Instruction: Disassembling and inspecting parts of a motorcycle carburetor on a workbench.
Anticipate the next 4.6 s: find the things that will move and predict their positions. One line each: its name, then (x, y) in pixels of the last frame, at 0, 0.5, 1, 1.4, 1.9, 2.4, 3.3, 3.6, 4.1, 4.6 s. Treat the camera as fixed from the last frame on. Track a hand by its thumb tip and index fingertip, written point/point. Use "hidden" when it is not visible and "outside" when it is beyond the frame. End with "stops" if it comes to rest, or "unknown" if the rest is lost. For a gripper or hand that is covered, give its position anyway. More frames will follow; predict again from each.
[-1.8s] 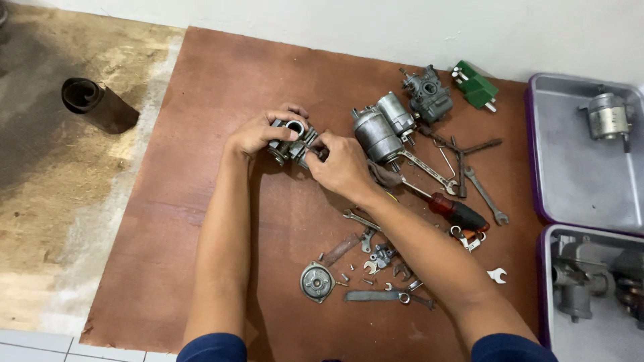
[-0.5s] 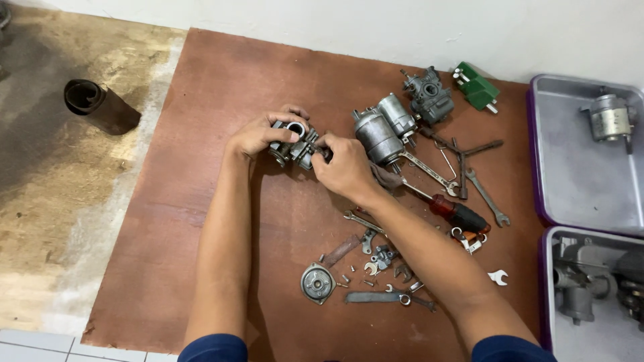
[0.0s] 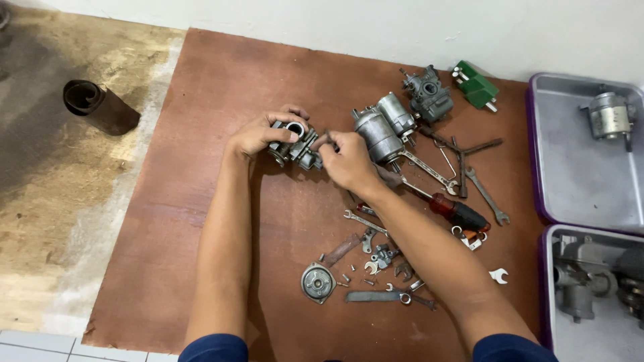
silver carburetor body: (295, 145) (296, 145) (294, 145) (291, 142) (286, 134) (286, 136) (289, 140) (287, 140) (287, 138) (285, 135)
small dark-handled pliers: (325, 151) (326, 151) (327, 151) (331, 151) (350, 220) (333, 243) (352, 196) (341, 201) (333, 195) (345, 193)
left hand: (296, 141)/(307, 126) (296, 143)/(307, 127) (295, 142)/(307, 127) (295, 137)/(303, 120) (278, 129)/(290, 116) (280, 130)/(288, 117) (283, 133)/(292, 121) (281, 132)/(291, 118) (265, 99)/(298, 120) (269, 97)/(297, 116)
right hand: (327, 149)/(311, 150) (330, 151)/(312, 149) (311, 154)/(314, 153) (318, 159)/(322, 158) (351, 242)/(357, 242) (345, 253)/(349, 253) (355, 216)/(359, 215) (350, 220)/(351, 215) (341, 220)/(347, 208) (327, 245)/(310, 237)

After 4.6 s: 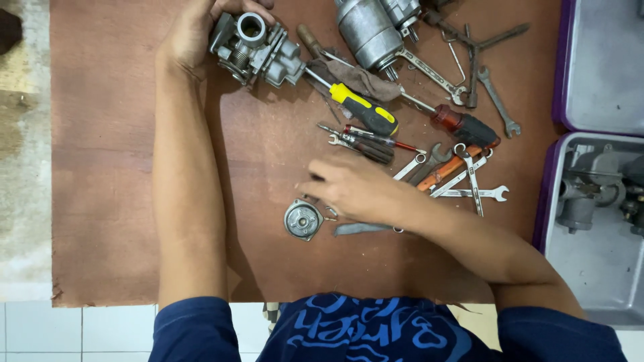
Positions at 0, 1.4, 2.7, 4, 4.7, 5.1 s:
silver carburetor body: (257, 50) (250, 79) (249, 102) stops
left hand: outside/(270, 15) (233, 41)/(262, 18) (240, 27)/(266, 43) stops
right hand: (322, 190)/(301, 182) (280, 105)/(288, 76) (271, 84)/(259, 72) (263, 83)/(264, 71) (270, 74)/(260, 68) (265, 78)/(266, 76)

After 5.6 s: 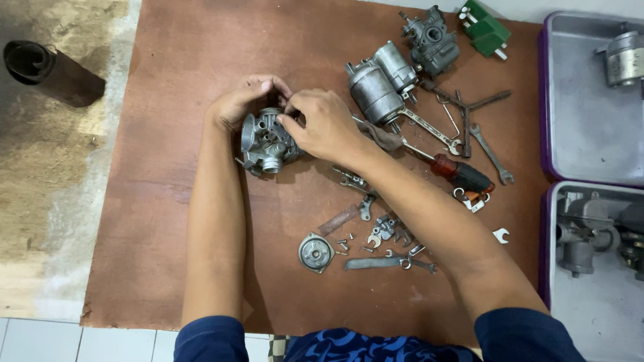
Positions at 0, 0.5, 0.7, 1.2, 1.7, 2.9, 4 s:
right hand: (285, 118)/(289, 115) (283, 119)/(292, 117) (284, 118)/(293, 115) (278, 122)/(291, 115) (293, 113)/(290, 98) (325, 158)/(319, 152) (277, 135)/(274, 132)

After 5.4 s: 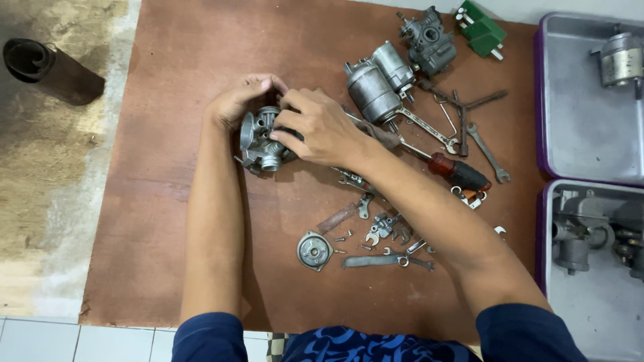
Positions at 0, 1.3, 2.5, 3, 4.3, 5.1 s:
left hand: (269, 82)/(286, 90) (270, 80)/(285, 88) (268, 79)/(289, 79) stops
right hand: (272, 133)/(280, 126) (274, 133)/(283, 124) (279, 134)/(279, 120) (273, 132)/(279, 121) (269, 129)/(283, 120) (280, 119)/(286, 107)

